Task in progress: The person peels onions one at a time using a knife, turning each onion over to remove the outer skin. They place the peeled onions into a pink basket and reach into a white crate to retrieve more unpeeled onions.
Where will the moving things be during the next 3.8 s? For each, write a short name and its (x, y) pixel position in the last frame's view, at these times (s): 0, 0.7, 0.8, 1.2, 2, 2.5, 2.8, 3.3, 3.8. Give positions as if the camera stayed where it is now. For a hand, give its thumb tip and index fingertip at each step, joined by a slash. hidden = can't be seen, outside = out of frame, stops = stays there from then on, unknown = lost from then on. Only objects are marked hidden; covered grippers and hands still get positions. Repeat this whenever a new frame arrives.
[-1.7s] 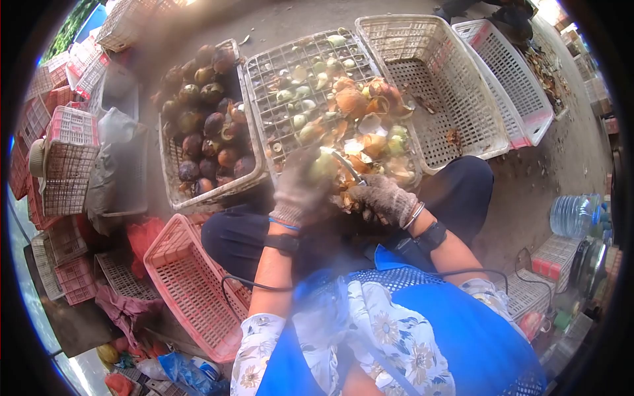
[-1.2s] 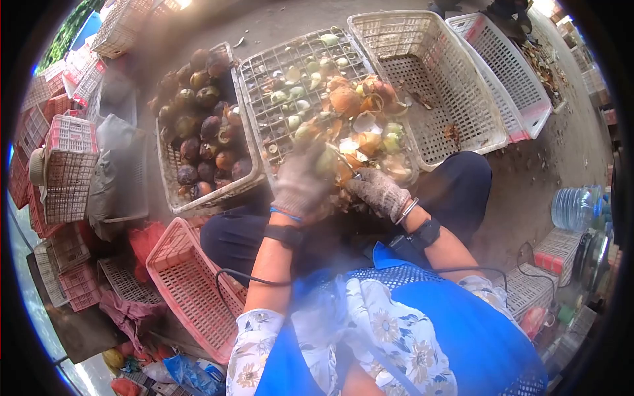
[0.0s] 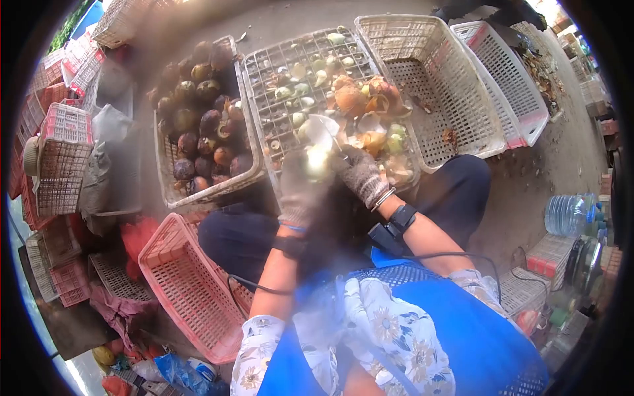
small knife: (337, 147) (332, 142) (332, 141) (374, 80) (349, 150) (344, 149) (331, 140) (343, 134) (343, 127)
pale peeled onion: (317, 163) (323, 174) (314, 181) (300, 172) (191, 215) (195, 257) hidden hidden hidden
left hand: (333, 170)/(309, 153) (335, 184)/(314, 168) (330, 192)/(302, 169) (314, 190)/(297, 159) (166, 236)/(179, 202) (188, 268)/(185, 269) (202, 159)/(196, 160) (229, 147)/(235, 150) (234, 158)/(234, 159)
right hand: (331, 161)/(337, 155) (334, 149)/(339, 145) (329, 158)/(335, 153) (362, 114)/(375, 101) (336, 168)/(342, 156) (350, 170)/(355, 147) (342, 156)/(337, 133) (342, 151)/(343, 131) (342, 146)/(342, 125)

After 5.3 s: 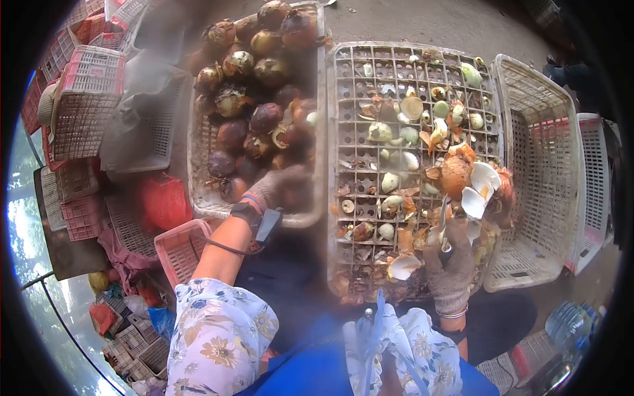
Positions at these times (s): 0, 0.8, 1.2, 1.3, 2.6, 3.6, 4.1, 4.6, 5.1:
small knife: (444, 224) (459, 255) (466, 271) (468, 276) (429, 294) (447, 292) (436, 275) (433, 264) (429, 252)
dark-skinned onion: (294, 190) (371, 253) (433, 304) (432, 307) (412, 296) (432, 300) (428, 281) (424, 278) (424, 258)
clump of orange onion skins: (473, 181) (477, 154) (521, 200) stops
left hand: (294, 170)/(303, 170) (368, 249)/(369, 210) (426, 312)/(459, 278) (428, 316)/(439, 279) (414, 315)/(414, 274) (432, 307)/(439, 281) (420, 293)/(425, 257) (420, 292)/(416, 246) (418, 274)/(423, 225)
right hand: (432, 249)/(449, 225) (508, 236)/(511, 226) (480, 260)/(489, 245) (455, 291)/(461, 269) (415, 317)/(420, 301) (434, 331)/(435, 319) (429, 302)/(430, 293) (402, 283)/(404, 271) (407, 306)/(406, 295)

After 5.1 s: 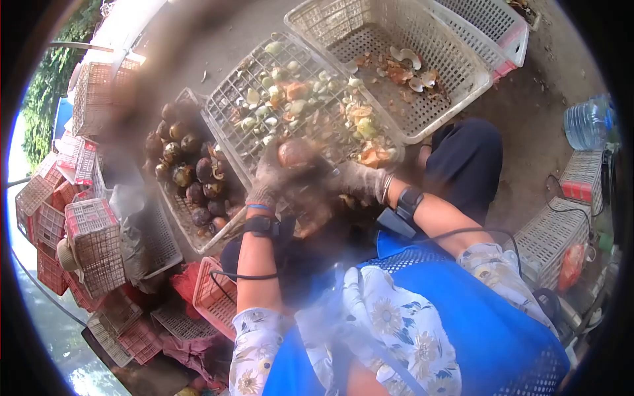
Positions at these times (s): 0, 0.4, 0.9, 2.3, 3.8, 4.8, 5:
small knife: (324, 156) (320, 154) (302, 155) hidden (321, 170) (327, 156) (326, 156)
dark-skinned onion: (296, 155) (295, 149) (283, 163) (300, 166) (311, 185) (302, 163) (298, 165)
left hand: (307, 169)/(287, 142) (303, 140)/(277, 130) (267, 145)/(263, 138) (292, 176)/(283, 158) (328, 189)/(290, 163) (316, 200)/(281, 174) (311, 188)/(272, 156)
right hand: (334, 199)/(326, 192) (339, 179)/(338, 176) (311, 190)/(308, 185) (363, 118)/(356, 113) (338, 189)/(343, 179) (329, 183)/(331, 164) (329, 181)/(331, 165)

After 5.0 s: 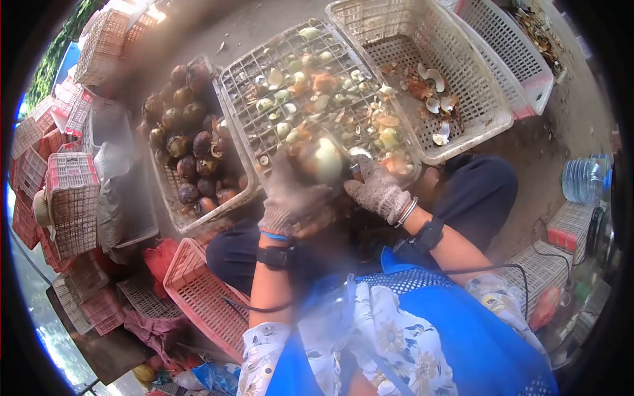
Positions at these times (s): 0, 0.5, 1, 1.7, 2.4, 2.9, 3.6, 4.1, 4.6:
small knife: (348, 158) (396, 148) (450, 139) (408, 153) (366, 167) (338, 151) (351, 176) (359, 193) (338, 173)
dark-skinned onion: (318, 161) (316, 163) (311, 167) (315, 165) (315, 166) (308, 152) (318, 151) (296, 145) (299, 147)
left hand: (327, 189)/(291, 146) (347, 184)/(298, 153) (339, 190)/(294, 161) (337, 179)/(299, 153) (340, 186)/(290, 155) (328, 174)/(286, 139) (331, 174)/(300, 134) (322, 173)/(294, 138) (310, 163)/(288, 139)
right hand: (347, 185)/(351, 169) (387, 134)/(398, 128) (449, 178)/(451, 184) (425, 191)/(428, 174) (367, 196)/(380, 184) (340, 173)/(348, 163) (342, 194)/(346, 182) (367, 212)/(372, 203) (361, 192)/(361, 166)

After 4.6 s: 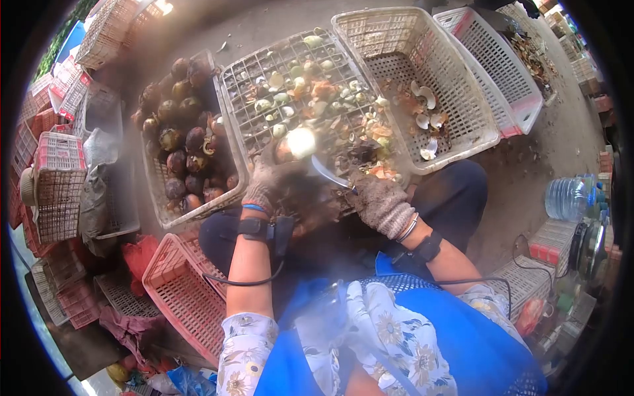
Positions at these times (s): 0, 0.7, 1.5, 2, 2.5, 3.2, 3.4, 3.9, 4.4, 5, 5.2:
small knife: (332, 175) (333, 168) (359, 158) (347, 163) (334, 168) (329, 165) (328, 162) (365, 138) (360, 143) (353, 149) (361, 146)
dark-skinned onion: (296, 148) (298, 145) (305, 159) (299, 156) (298, 148) (297, 145) (299, 146) (304, 159) (319, 169) stops
left hand: (306, 163)/(286, 139) (303, 162)/(285, 136) (312, 179)/(282, 143) (308, 177)/(278, 143) (300, 168)/(287, 147) (299, 164)/(288, 149) (300, 166)/(287, 149) (314, 177)/(289, 146) (324, 194)/(305, 152) (329, 198)/(304, 157) (333, 196)/(304, 158)
right hand: (353, 195)/(354, 171) (354, 186)/(357, 166) (356, 176)/(357, 182) (446, 112)/(451, 107) (362, 185)/(360, 166) (353, 181)/(353, 157) (350, 177)/(351, 156) (364, 147)/(377, 132) (352, 153)/(355, 143) (346, 160)/(352, 150) (352, 159)/(356, 150)

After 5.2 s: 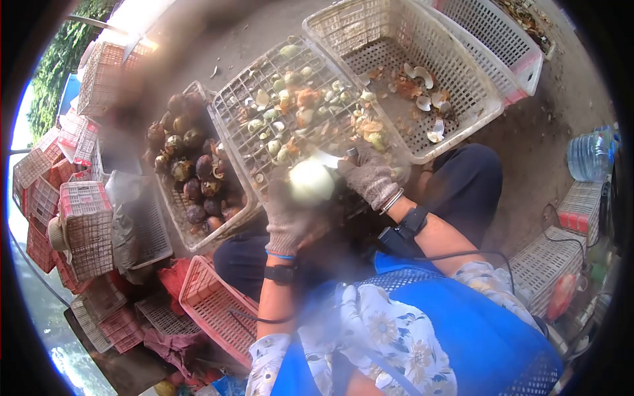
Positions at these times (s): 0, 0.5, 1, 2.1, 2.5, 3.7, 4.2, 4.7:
small knife: (349, 148) (329, 134) hidden (335, 165) (314, 173) hidden (301, 184) (308, 178)
dark-skinned onion: (310, 181) (292, 197) (297, 199) (312, 181) (296, 196) (292, 188) (293, 186) (288, 206)
left hand: (327, 203)/(291, 173) (303, 208)/(277, 189) (318, 213)/(289, 187) (326, 205)/(289, 172) (311, 218)/(275, 190) (314, 202)/(273, 165) (304, 197)/(274, 175) (312, 213)/(268, 188)
right hand: (341, 163)/(345, 153) (316, 163)/(322, 160) (347, 174)/(357, 160) (336, 177)/(337, 160) (307, 196)/(310, 175) (340, 140)/(346, 136) (293, 187)/(298, 156) (319, 162)/(327, 149)

